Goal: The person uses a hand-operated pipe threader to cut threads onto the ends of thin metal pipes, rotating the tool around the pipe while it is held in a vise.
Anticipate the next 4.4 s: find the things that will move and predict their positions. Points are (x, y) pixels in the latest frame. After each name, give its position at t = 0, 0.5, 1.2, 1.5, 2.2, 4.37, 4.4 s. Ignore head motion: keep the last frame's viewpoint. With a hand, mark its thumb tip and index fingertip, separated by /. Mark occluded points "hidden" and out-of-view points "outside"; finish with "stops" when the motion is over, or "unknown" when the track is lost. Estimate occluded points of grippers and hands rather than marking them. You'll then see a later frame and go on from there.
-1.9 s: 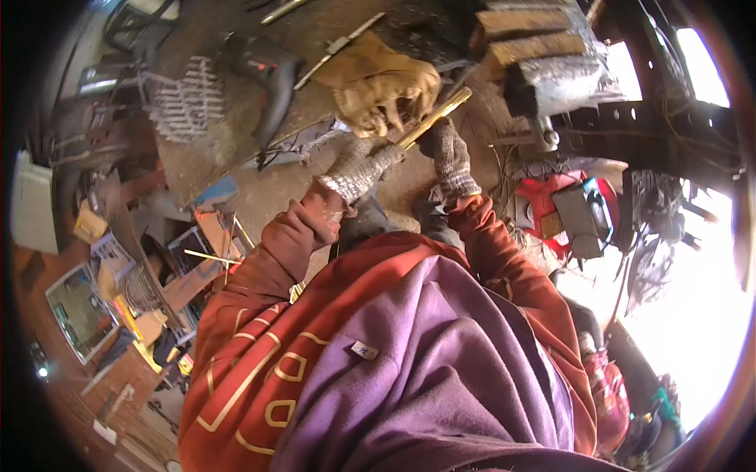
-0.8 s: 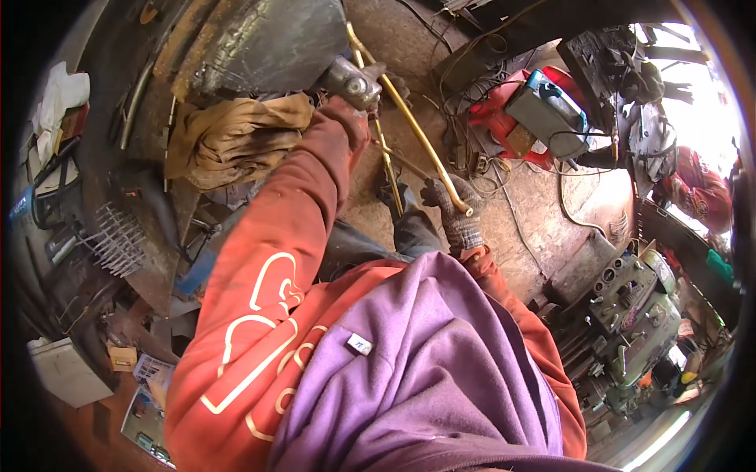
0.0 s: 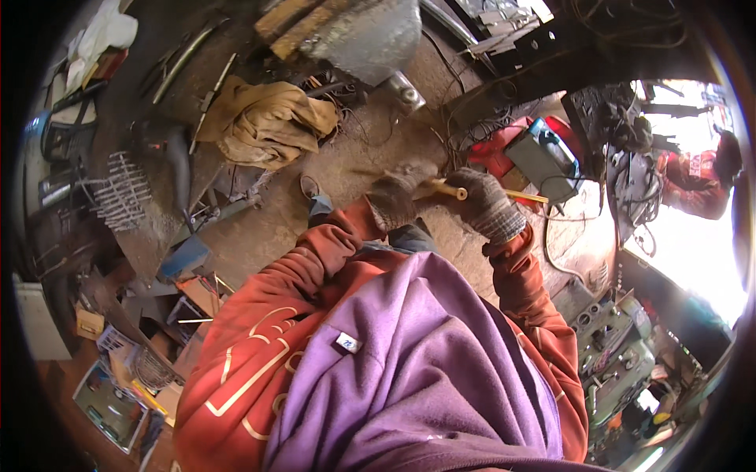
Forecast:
brass tube frame: (446, 190) (307, 184) (285, 98) (283, 91) (296, 77) (299, 83) (301, 83)
steel vise handle: (409, 97) (409, 97) (449, 83) (479, 59) (429, 96) (451, 72) (454, 74)
left hand: (430, 185)/(427, 162) (312, 187)/(308, 169) (289, 95)/(297, 88) (288, 82)/(296, 78) (308, 69)/(314, 60) (327, 58)/(325, 59) (332, 54)/(328, 55)
right hand: (438, 195)/(447, 183) (359, 173)/(352, 152) (459, 69)/(442, 60) (500, 49)/(489, 36) (360, 156)/(352, 130) (469, 93)/(467, 49) (481, 89)/(475, 43)

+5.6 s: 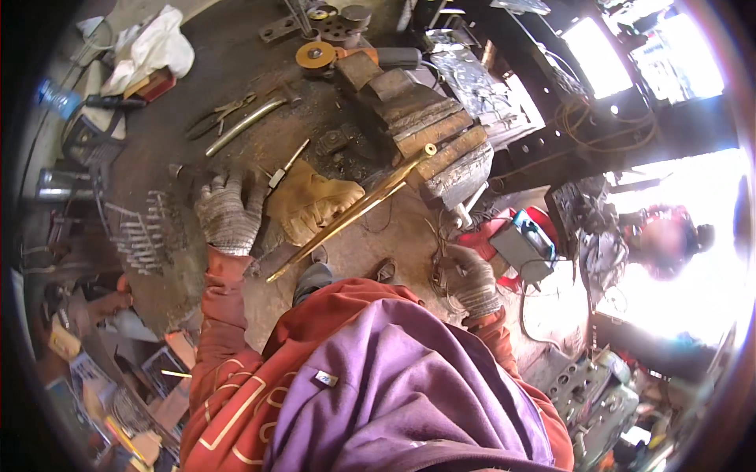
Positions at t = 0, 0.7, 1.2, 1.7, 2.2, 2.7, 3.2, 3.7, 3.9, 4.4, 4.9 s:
dark gray electric drill: (250, 186) (216, 206) (219, 206) (221, 225) (584, 129) (571, 90) (547, 88) (445, 73) (394, 73) (212, 227) (228, 238)
steel tap wrench threading tool: (278, 178) (278, 178) (278, 178) (278, 178) (278, 178) (278, 178) (278, 178) (278, 178) (278, 178) (289, 189) (290, 117)
left hand: (259, 186)/(239, 168) (209, 172)/(187, 180) (200, 150)/(187, 168) (180, 174)/(167, 160) (498, 192)/(492, 81) (606, 147)/(600, 99) (566, 144)/(566, 103) (440, 221)/(475, 105) (249, 250)/(283, 125) (194, 255)/(194, 186) (210, 233)/(204, 195)
right hand: (447, 259)/(455, 241) (265, 240)/(262, 238) (230, 238)/(236, 228) (264, 286)/(268, 201) (555, 185)/(582, 89) (577, 126)/(592, 88) (598, 133)/(611, 108) (456, 146)/(461, 102) (321, 171)/(309, 136) (290, 192)/(283, 179) (268, 139)/(274, 125)

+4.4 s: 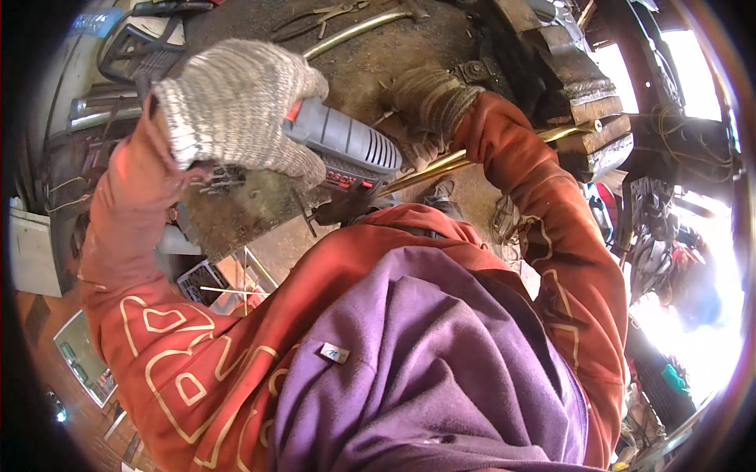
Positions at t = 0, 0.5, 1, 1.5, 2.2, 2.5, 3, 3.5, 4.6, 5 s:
steel tap wrench threading tool: (396, 109) (443, 33) (549, 215) (488, 236) (467, 219) (457, 227) (470, 238) (369, 249) (404, 152) (383, 196)
tan cloth: (419, 147) (419, 147) (419, 147) (419, 147) (416, 148) (432, 161) (444, 230) (325, 258) (356, 195) (393, 194)
left hand: (303, 176)/(308, 89) (312, 147)/(302, 102) (306, 129)/(320, 100) (445, 249)/(438, 243) (408, 158)/(409, 151) (433, 172)/(436, 166) (432, 245)/(427, 226) (308, 288)/(295, 274) (295, 204)/(282, 188) (374, 205)/(357, 191)
right hand: (398, 111)/(389, 96) (415, 51)/(417, 37) (539, 242)/(539, 206) (479, 239)/(478, 242) (460, 219)/(455, 215) (446, 220)/(446, 220) (456, 243)/(452, 231) (364, 249)/(343, 245) (414, 155)/(414, 140) (400, 190)/(386, 180)

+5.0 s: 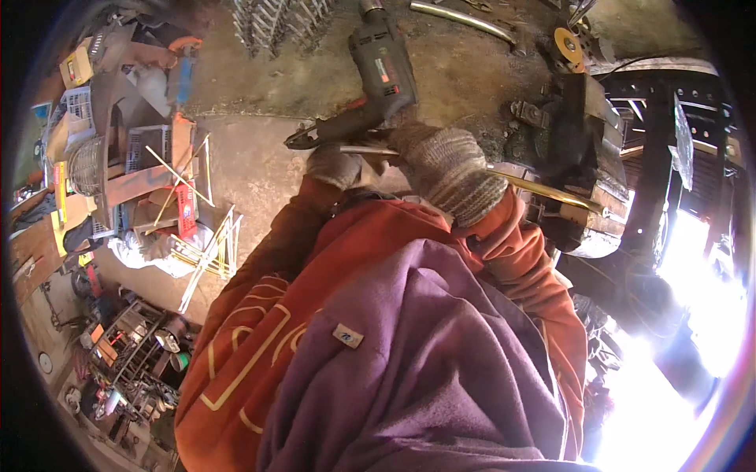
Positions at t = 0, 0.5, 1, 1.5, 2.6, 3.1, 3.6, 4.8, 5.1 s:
steel tap wrench threading tool: (390, 152) (481, 143) (485, 144) hidden (557, 330) (592, 313) (621, 230) (624, 221) (613, 249)
tan cloth: (384, 165) (401, 146) (419, 163) (530, 105) (610, 104) stops
steel-handled hammer: (465, 19) (465, 19) (465, 19) hidden outside (501, 62) hidden hidden (517, 86)
left hand: (359, 164)/(353, 143) (347, 135)/(337, 131) (354, 136)/(341, 120) (483, 44)/(479, 17) outside (478, 67)/(465, 55) (633, 206)/(647, 197) (671, 234)/(663, 218) (598, 285)/(616, 251)
right hand: (406, 158)/(400, 143) (481, 156)/(484, 140) (496, 156)/(500, 144) (647, 92)/(654, 80) (547, 338)/(552, 334) (584, 317)/(594, 309) (626, 242)/(609, 230) (627, 221)/(612, 209) (627, 187)/(627, 171)

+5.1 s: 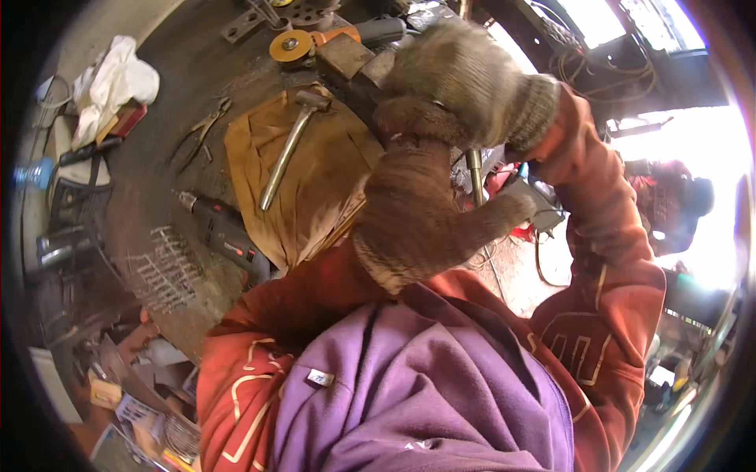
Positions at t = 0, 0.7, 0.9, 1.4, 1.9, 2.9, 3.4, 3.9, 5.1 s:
steel tap wrench threading tool: (472, 153) (434, 127) (434, 114) (465, 120) (451, 119) (427, 90) (466, 123) (449, 171) (449, 113)
left hand: (496, 200)/(480, 147) (425, 131)/(402, 139) (428, 81)/(395, 92) (464, 83)/(453, 77) (445, 162)/(441, 121) (439, 109)/(405, 125) (505, 106)/(491, 103) (485, 193)/(465, 159) (504, 47)/(497, 45)
right hand: (416, 94)/(399, 83) (447, 140)/(433, 134) (448, 136)/(429, 123) (495, 64)/(483, 55) (359, 69)/(386, 67) (458, 149)/(431, 145) (456, 139)/(453, 138) (395, 120)/(384, 95) (461, 119)/(440, 120)

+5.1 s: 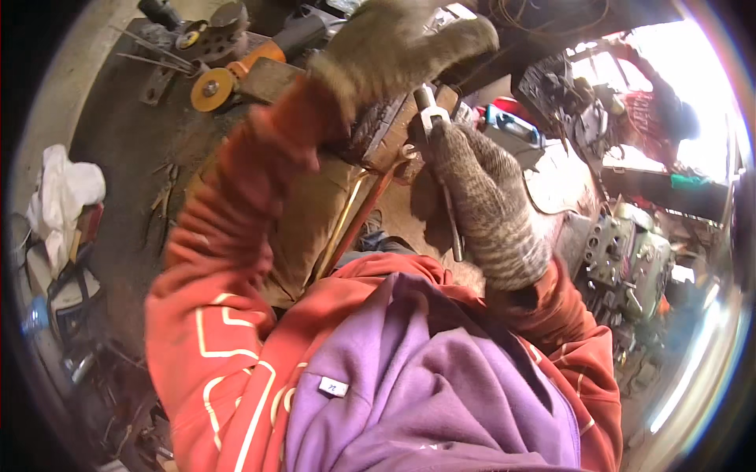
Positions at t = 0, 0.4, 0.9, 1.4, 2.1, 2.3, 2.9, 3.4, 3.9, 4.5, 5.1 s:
steel tap wrench threading tool: (433, 120) (459, 192) (433, 139) (436, 142) (430, 102) (444, 139) (448, 132) (450, 138) (446, 146) (437, 144) (445, 111)
left hand: (488, 34)/(472, 25) (501, 208)/(468, 161) (452, 190)/(427, 155) (433, 93)/(422, 78) (499, 209)/(494, 163) (436, 181)/(428, 142) (423, 26)/(418, 10) (381, 88)/(379, 52) (395, 50)/outside (394, 156)/(382, 87) (435, 12)/outside
right hand: (450, 127)/(422, 127) (359, 153)/(355, 131) (423, 117)/(422, 111) (459, 168)/(444, 155) (291, 49)/(277, 19) (380, 79)/(350, 48) (432, 59)/outside (438, 100)/(418, 39) (448, 79)/(506, 2) (399, 99)/(384, 86) (450, 114)/(427, 138)

